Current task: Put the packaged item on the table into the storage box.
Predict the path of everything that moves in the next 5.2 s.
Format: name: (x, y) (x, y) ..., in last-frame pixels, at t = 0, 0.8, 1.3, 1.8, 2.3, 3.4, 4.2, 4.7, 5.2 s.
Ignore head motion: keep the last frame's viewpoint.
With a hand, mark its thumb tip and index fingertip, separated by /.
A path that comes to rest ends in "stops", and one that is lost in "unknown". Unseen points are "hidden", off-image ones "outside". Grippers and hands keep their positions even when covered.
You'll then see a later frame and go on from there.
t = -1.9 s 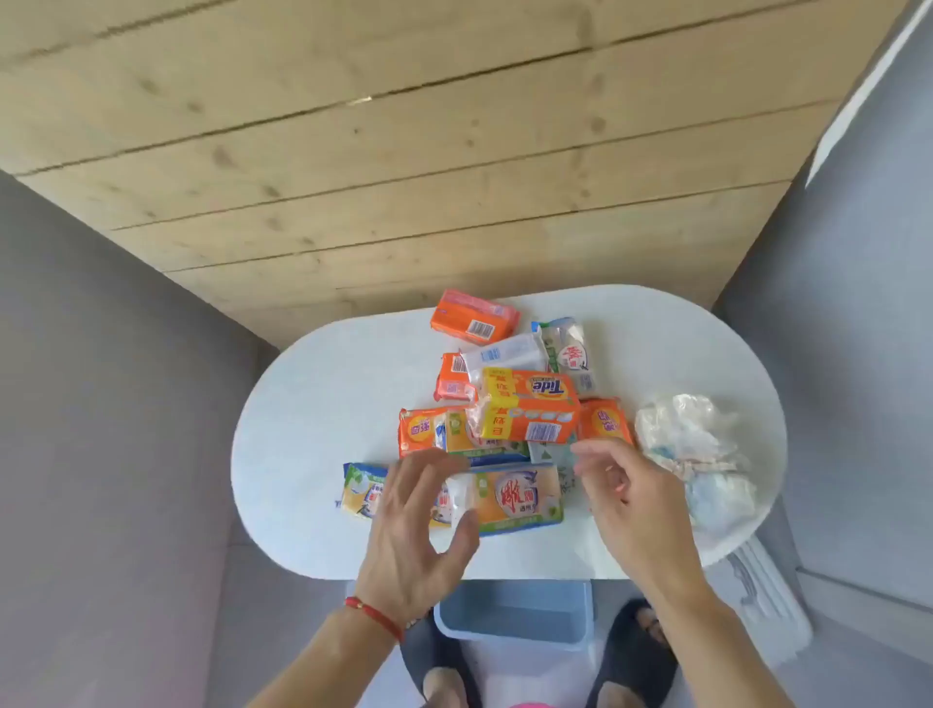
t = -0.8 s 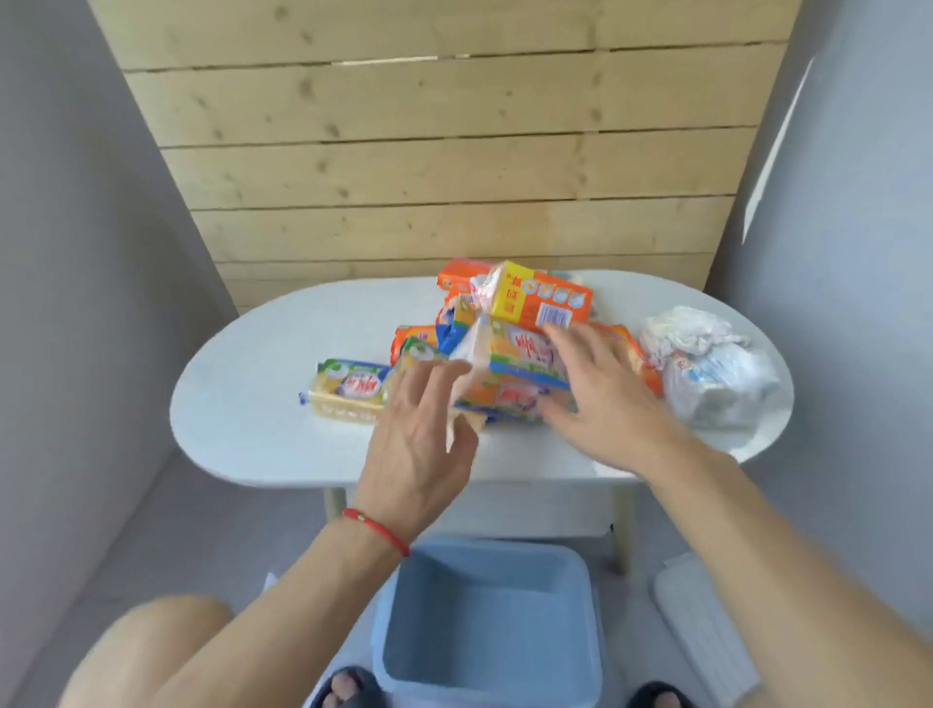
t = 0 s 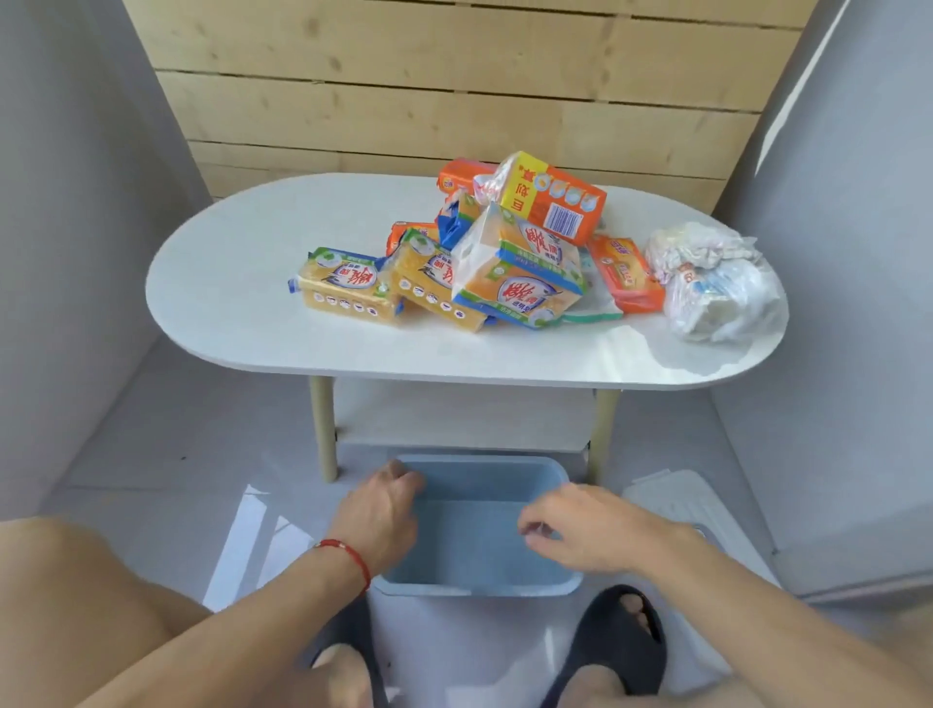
yellow soap twin pack with blue-green trim: (516, 269) (505, 331) (459, 520) (438, 563) stops
orange Tide soap pack: (547, 199) (547, 199) (547, 199) (547, 199) (547, 199) (551, 191) (502, 537) (481, 560) (481, 562)
left hand: (396, 504)/(420, 482) (371, 384)/(396, 382) (376, 526)/(373, 529) (405, 536)/(390, 529) (405, 535)/(391, 530) (431, 423)/(442, 403) (397, 539)/(382, 513) stops
right hand: (534, 529)/(524, 531) (487, 369)/(501, 285) (440, 525)/(482, 492) (415, 567)/(457, 529) (448, 544)/(453, 547) (544, 235)/(583, 174) (487, 546)/(514, 519) (464, 570)/(508, 530) (472, 570)/(488, 545)

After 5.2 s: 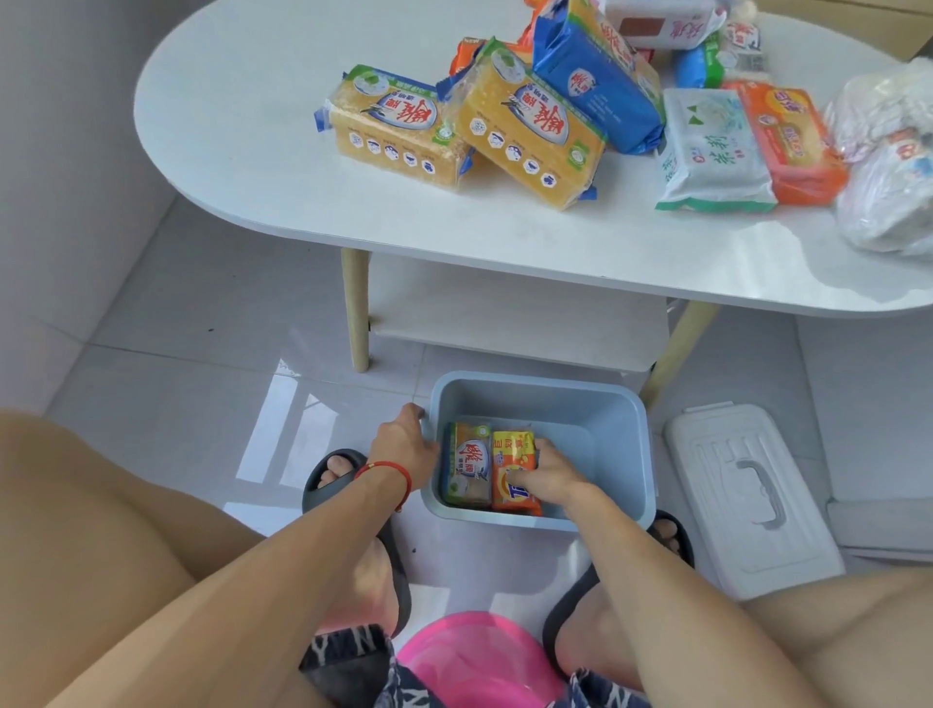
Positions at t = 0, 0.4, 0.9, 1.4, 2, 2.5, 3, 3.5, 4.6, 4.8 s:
white and green soap pack: (714, 150) (714, 150) (714, 150) (714, 150) (714, 150) (693, 164) (706, 279) (527, 413) (486, 418) (487, 422)
yellow soap bar with blue ends: (529, 126) (529, 126) (529, 126) (529, 126) (529, 126) (550, 162) (562, 190) stops
left hand: (434, 439)/(424, 412) (436, 440)/(425, 410) (438, 443)/(428, 413) (436, 444)/(425, 417) (490, 212)/(522, 188) (553, 183)/(558, 121) (558, 247)/(580, 209) (509, 422)/(502, 395) (443, 449)/(436, 406) (441, 450)/(435, 406)
right hand: (505, 476)/(523, 453) (496, 473)/(536, 451) (498, 497)/(506, 418) (477, 493)/(474, 427) (582, 241)/(560, 238) (631, 211)/(678, 180) (721, 329)/(723, 220) (535, 432)/(536, 400) (518, 453)/(501, 395) (524, 463)/(509, 399)

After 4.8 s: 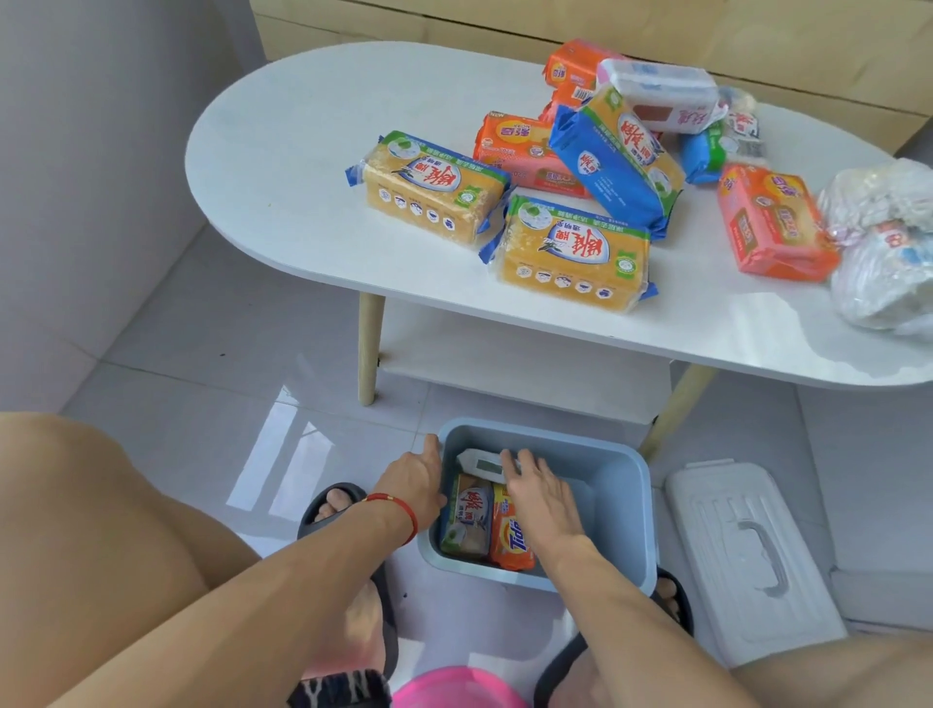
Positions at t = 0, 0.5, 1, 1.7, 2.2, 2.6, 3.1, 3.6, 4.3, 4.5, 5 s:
white and green soap pack: (488, 466) (488, 465) (482, 469) (505, 479) stops
yellow soap bar with blue ends: (433, 187) (433, 187) (433, 187) (433, 187) (437, 185) (453, 249) (475, 518) (476, 518) (525, 529) (560, 537) (545, 546)
yellow soap bar with blue ends: (573, 253) (573, 253) (573, 253) (573, 253) (562, 249) (612, 310) (599, 526) (567, 530) (598, 593) (598, 593) hidden
left hand: (442, 491)/(438, 446) (463, 536)/(468, 512) (493, 547)/(471, 530) (493, 443)/(486, 436) (426, 240)/(461, 157) (476, 289)/(448, 215) (516, 503)/(468, 466) (506, 496)/(457, 477) (534, 507)/(498, 502) (550, 497)/(547, 515) (440, 484)/(445, 444)
right hand: (523, 509)/(511, 444) (497, 517)/(496, 449) (494, 516)/(488, 458) (519, 439)/(498, 453) (568, 281)/(564, 218) (592, 357)/(637, 264) (572, 534)/(603, 519) (525, 542)/(586, 514) (539, 498)/(528, 504) (550, 539)/(565, 519) (550, 569)/(555, 555)

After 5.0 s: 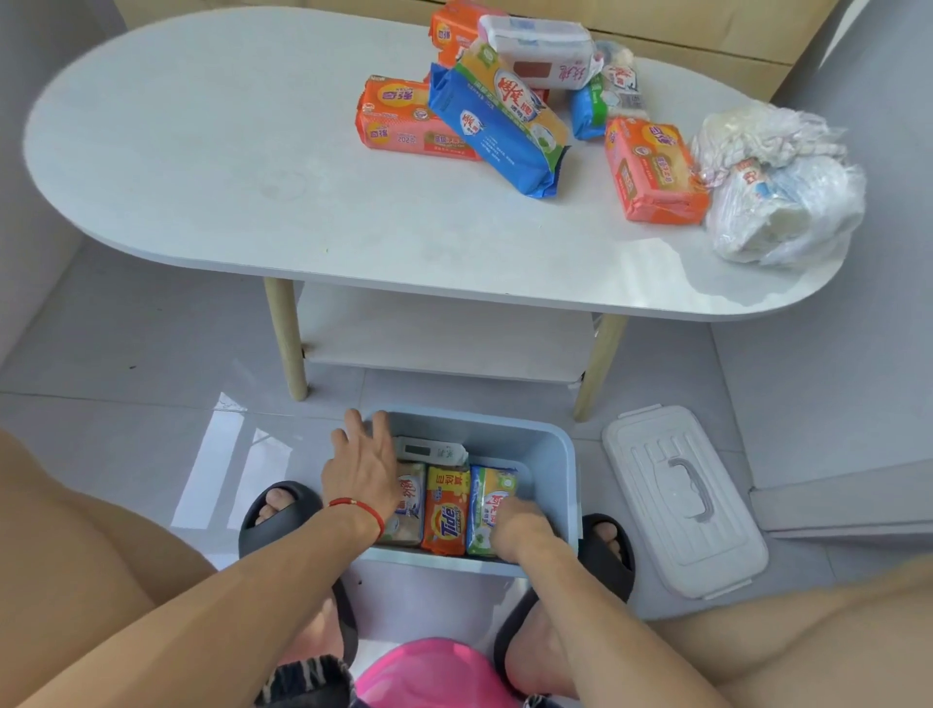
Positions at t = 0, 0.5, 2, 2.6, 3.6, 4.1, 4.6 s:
orange-pink soap bar: (656, 169) (656, 169) (483, 467) (493, 459) (486, 457) (497, 461) (497, 461)
left hand: (378, 467)/(378, 426) (457, 400)/(470, 398) (463, 451)/(471, 475) (379, 475)/(375, 431) (381, 455)/(374, 438) (424, 211)/(433, 188) (445, 256)/(463, 235)
right hand: (497, 532)/(503, 518) (491, 356)/(473, 344) (502, 483)/(488, 454) (534, 485)/(528, 459) (507, 490)/(486, 456) (517, 248)/(517, 252) (524, 152)/(530, 79)

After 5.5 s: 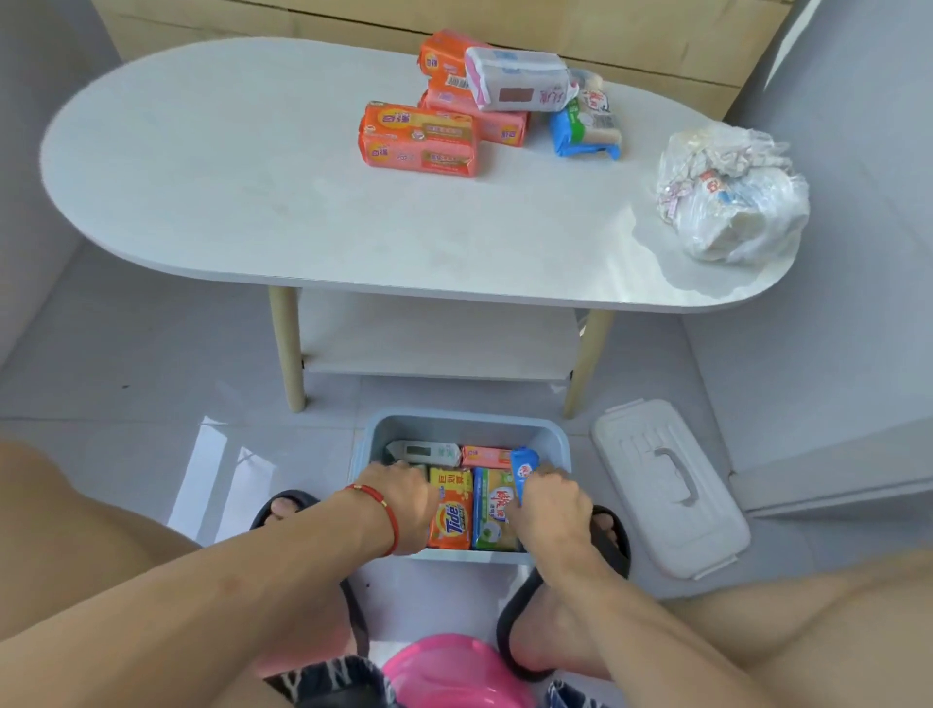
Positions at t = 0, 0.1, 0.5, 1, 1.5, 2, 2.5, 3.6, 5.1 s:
large blue and yellow soap pack: (526, 479) (526, 479) (530, 483) (528, 501) stops
orange-pink soap bar: (418, 140) (418, 140) (418, 140) (418, 140) (418, 140) (418, 140) (434, 157) (404, 494) (403, 493)
white and pink soap pack: (518, 79) (518, 79) (518, 79) (518, 79) (518, 79) (518, 79) (514, 78) (496, 481) (448, 501)
left hand: (429, 517)/(424, 499) (426, 514)/(418, 492) (415, 506)/(405, 486) (415, 506)/(403, 483) (432, 468)/(429, 456) (437, 149)/(464, 132) (448, 186)/(425, 133) (442, 457)/(408, 431) (443, 172)/(445, 119)
right hand: (516, 499)/(545, 477) (520, 505)/(552, 462) (507, 525)/(516, 504) (496, 531)/(508, 531) (514, 507)/(507, 491) (567, 208)/(555, 191) (494, 90)/(516, 36) (466, 475)/(477, 427) (494, 141)/(504, 82)

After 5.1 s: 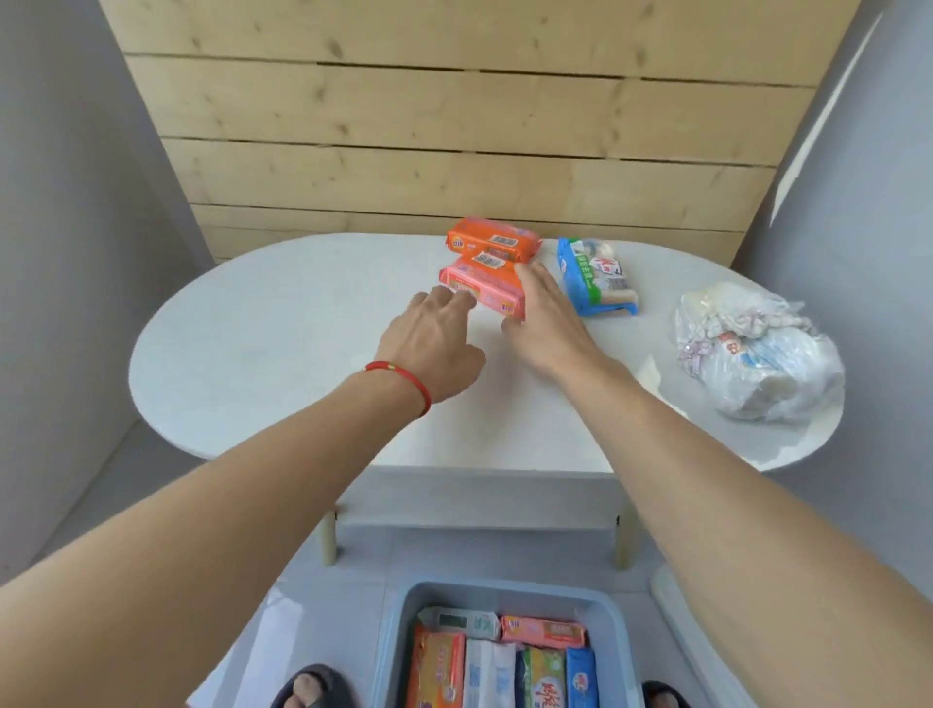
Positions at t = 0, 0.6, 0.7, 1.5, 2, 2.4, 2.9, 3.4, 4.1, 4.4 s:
orange-pink soap bar: (484, 282) (479, 302) (468, 313) (472, 560) (437, 697) (433, 702) (426, 698) stops
orange-pink soap bar: (493, 239) (476, 257) (473, 273) (518, 465) (522, 678) (486, 701) outside stops
white soap in blue-green wrapper: (596, 276) (596, 276) (596, 276) (596, 276) (596, 276) (596, 276) (596, 276) (588, 270) (478, 426) (490, 635)
left hand: (466, 347)/(467, 301) (493, 289)/(454, 295) (488, 309)/(445, 309) (492, 640)/(477, 494) outside/(466, 624) outside/(466, 621) (497, 550)/(497, 531) (482, 357)/(499, 351) (454, 418)/(444, 382) (468, 598)/(446, 562)
right hand: (513, 313)/(519, 263) (489, 255)/(494, 259) (480, 274)/(488, 276) (504, 511)/(550, 425) (494, 695)/(547, 647) (488, 707)/(503, 679) (500, 518)/(509, 541) (565, 311)/(604, 283) (500, 486)/(488, 387) outside/(483, 594)

